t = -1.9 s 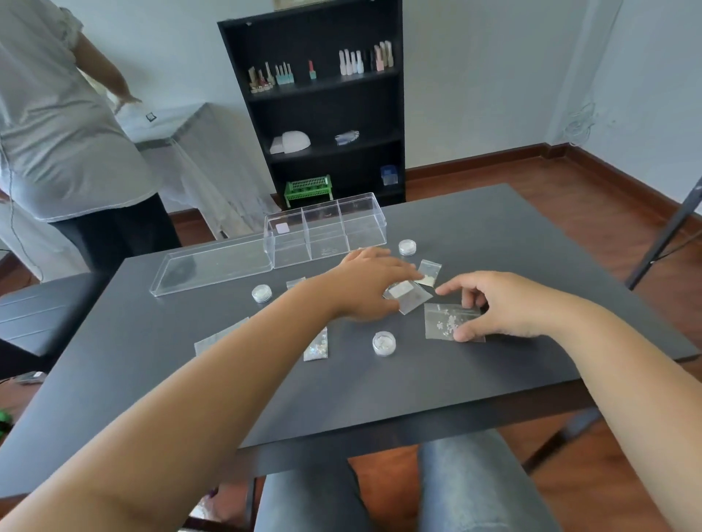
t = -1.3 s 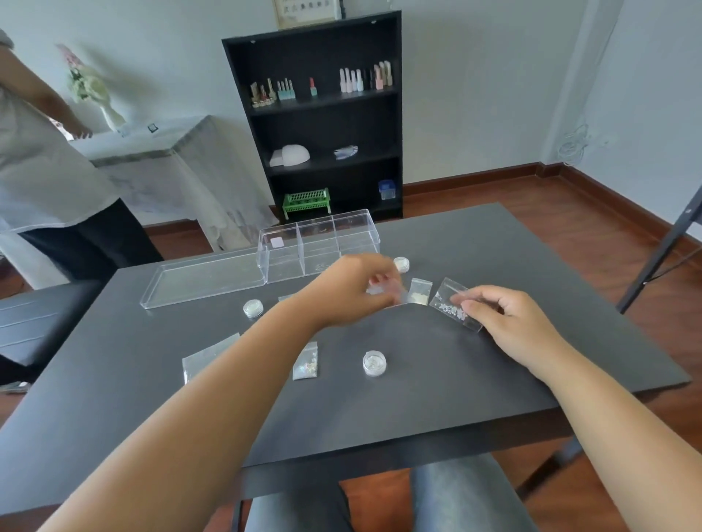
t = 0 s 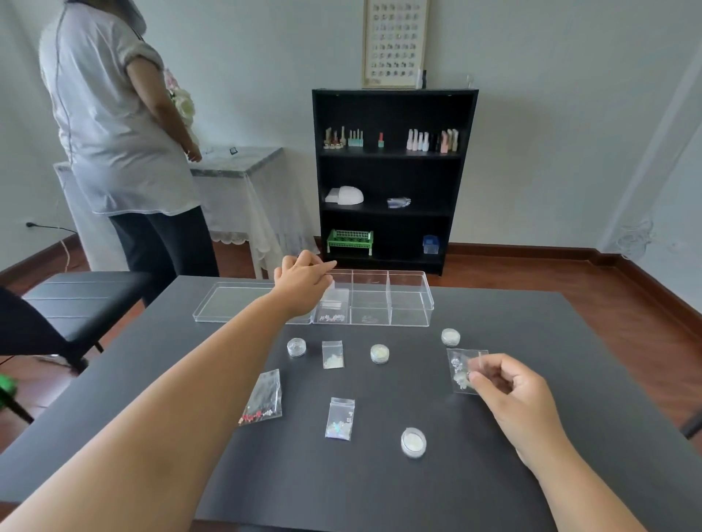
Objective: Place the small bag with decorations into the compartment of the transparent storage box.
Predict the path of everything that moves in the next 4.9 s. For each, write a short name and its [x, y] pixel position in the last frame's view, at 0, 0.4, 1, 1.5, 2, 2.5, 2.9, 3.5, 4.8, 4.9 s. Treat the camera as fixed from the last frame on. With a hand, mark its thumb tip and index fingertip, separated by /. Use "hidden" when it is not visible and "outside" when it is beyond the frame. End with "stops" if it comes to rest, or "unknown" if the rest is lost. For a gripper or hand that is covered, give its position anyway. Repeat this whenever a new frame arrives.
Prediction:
clear bag of white decorations: [465, 371] [414, 307] [324, 290] [330, 305] [330, 305] hidden hidden hidden hidden hidden
larger bag of red and white decorations: [263, 398] [263, 398] [232, 401] [231, 394] [277, 307] [336, 284] [336, 299] [338, 305] stops
small zip bag of pale decorations: [332, 354] [332, 354] [332, 354] [332, 354] [332, 354] [332, 354] [332, 354] [332, 354] [340, 368] [345, 364]
left hand: [328, 271]/[336, 261] [277, 328]/[287, 302] [259, 419]/[259, 362] [262, 420]/[255, 362] [270, 309]/[266, 295] [308, 274]/[325, 262] [313, 281]/[329, 268] [334, 285]/[335, 290] [333, 354]/[345, 350] [334, 348]/[346, 343]
right hand: [468, 379]/[468, 369] [430, 314]/[421, 308] [339, 280]/[322, 270] [351, 283]/[347, 265] [375, 307]/[376, 291] [375, 307]/[378, 286] [375, 306]/[378, 285] [377, 305]/[380, 284] [480, 368]/[472, 358] [482, 367]/[470, 363]

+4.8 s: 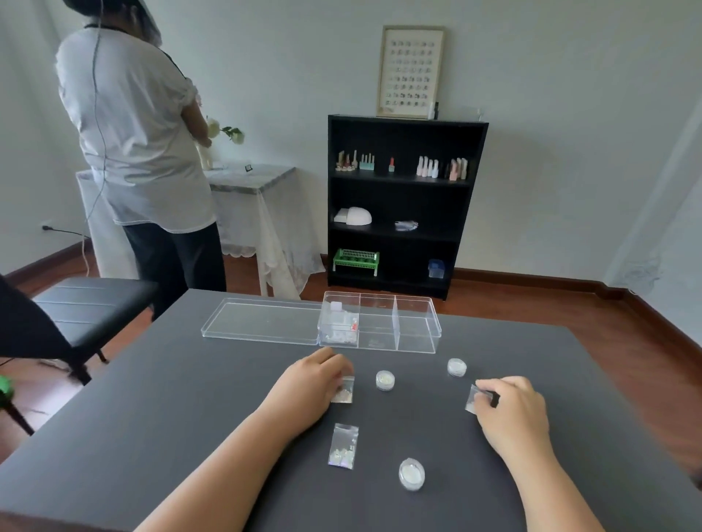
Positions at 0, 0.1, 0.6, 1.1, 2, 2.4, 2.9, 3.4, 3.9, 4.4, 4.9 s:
small zip bag of pale decorations: [344, 389] [349, 386] [376, 303] [369, 337] [369, 337] [369, 337] [369, 337] [369, 337] [369, 337] hidden hidden
small zip bag of yellowish decorations: [477, 399] [477, 399] [472, 387] [467, 383] [396, 297] [370, 326] [368, 333] [368, 333] [368, 333] hidden hidden
small zip bag of iridescent decorations: [343, 446] [343, 446] [343, 446] [343, 446] [343, 446] [343, 446] [343, 446] [343, 441] [399, 296] [386, 328] [377, 334]
left hand: [339, 374]/[350, 371] [339, 368]/[352, 364] [369, 286]/[380, 294] [362, 308]/[382, 317] [345, 343]/[338, 306] [342, 351]/[340, 313] [339, 352]/[338, 313] [333, 347]/[338, 311] [332, 348]/[341, 313] [334, 348]/[339, 312] [337, 351]/[340, 313]
right hand: [485, 398]/[476, 387] [486, 397]/[474, 392] [479, 381]/[475, 371] [470, 379]/[473, 365] [410, 288]/[401, 282] [383, 312]/[368, 306] [385, 303]/[374, 301] [337, 427]/[337, 422] [409, 284]/[401, 287] [389, 312]/[379, 315] [395, 303]/[382, 305]

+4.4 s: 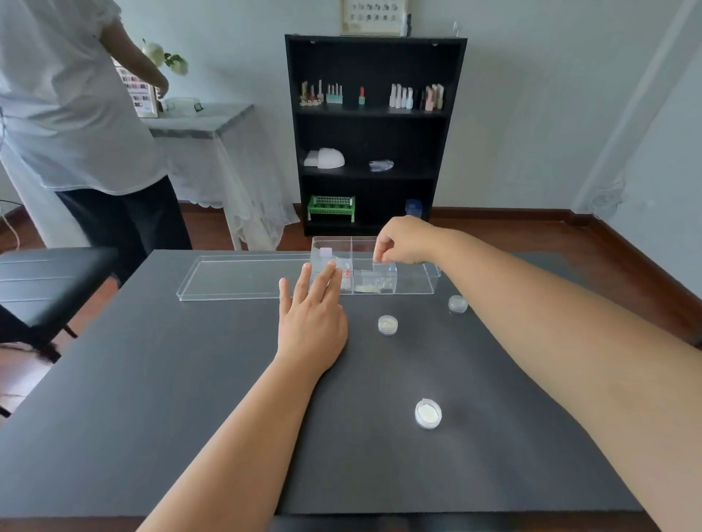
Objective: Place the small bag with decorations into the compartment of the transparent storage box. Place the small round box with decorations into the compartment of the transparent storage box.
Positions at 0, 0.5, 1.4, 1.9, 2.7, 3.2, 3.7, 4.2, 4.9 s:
small round clear jar: [387, 325] [387, 325] [386, 324] [418, 249] [401, 281] stops
small round clear jar: [457, 304] [457, 304] [460, 306] [471, 305] [471, 305] [471, 281] [413, 256] [420, 276] [425, 288]
left hand: [332, 302]/[333, 263] [336, 304]/[334, 263] [399, 327]/[404, 316] [426, 256]/[433, 252] [425, 256]/[401, 276] [385, 250]/[384, 260] [305, 322]/[312, 315] stops
right hand: [385, 258]/[375, 261] [393, 247]/[378, 251] [457, 312]/[453, 308] [468, 310]/[465, 309] [466, 307]/[466, 304] [465, 285]/[471, 280] [411, 261]/[408, 255] [411, 274]/[416, 263] [409, 266]/[419, 279]

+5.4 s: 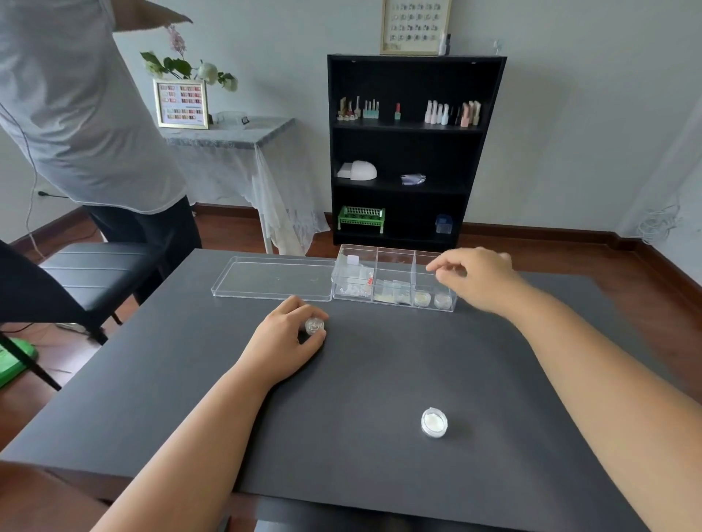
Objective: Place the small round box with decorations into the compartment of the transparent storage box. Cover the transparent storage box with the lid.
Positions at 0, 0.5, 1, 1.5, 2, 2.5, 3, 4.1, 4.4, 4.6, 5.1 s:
small round clear jar: [314, 326] [357, 317] [427, 264] [423, 280] stops
small round clear jar: [434, 422] [435, 409] [484, 353] [480, 352] [480, 351] [474, 317] [438, 282] stops
transparent rectangular lid: [274, 279] [274, 279] [274, 279] [274, 279] [274, 279] [274, 279] [274, 279] [272, 280] [262, 312] [268, 334] [329, 318]
left hand: [322, 331]/[329, 321] [363, 326]/[367, 311] [433, 266]/[439, 260] [425, 282]/[430, 282] [428, 273]/[429, 279] [363, 287]/[366, 266] [353, 300]/[356, 271] [278, 303]/[283, 295] [263, 326]/[271, 329] [270, 338]/[274, 342] [300, 322]/[308, 324]
right hand: [440, 267]/[425, 273] [433, 429]/[419, 404] [477, 360]/[478, 348] [476, 357]/[475, 347] [475, 358]/[476, 345] [470, 316]/[469, 309] [438, 279]/[434, 281] [414, 305]/[415, 315] [379, 339]/[368, 327] [352, 351]/[339, 315] [394, 314]/[387, 299]

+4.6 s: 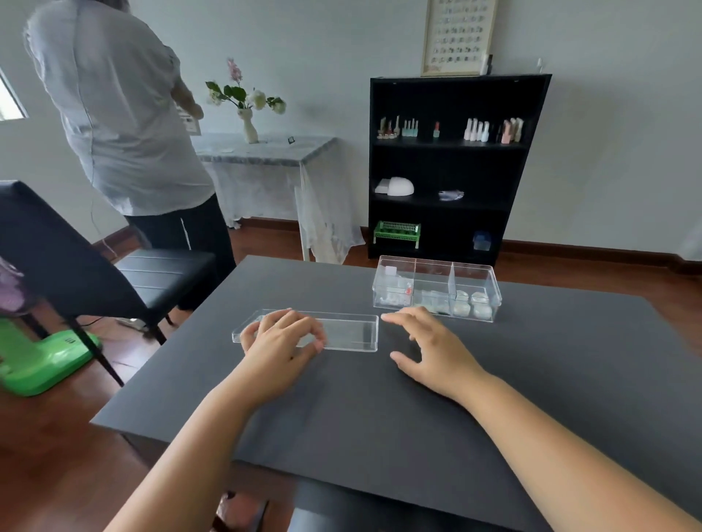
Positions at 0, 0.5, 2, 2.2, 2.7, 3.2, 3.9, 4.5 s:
transparent rectangular lid: [318, 331] [375, 320] [440, 269] stops
left hand: [318, 336]/[321, 340] [347, 322]/[354, 324] [412, 293]/[373, 245] [411, 287]/[375, 247] [411, 287]/[375, 248] [413, 286]/[378, 250] stops
right hand: [393, 355]/[381, 319] [435, 320]/[429, 305] [478, 298]/[504, 275] stops

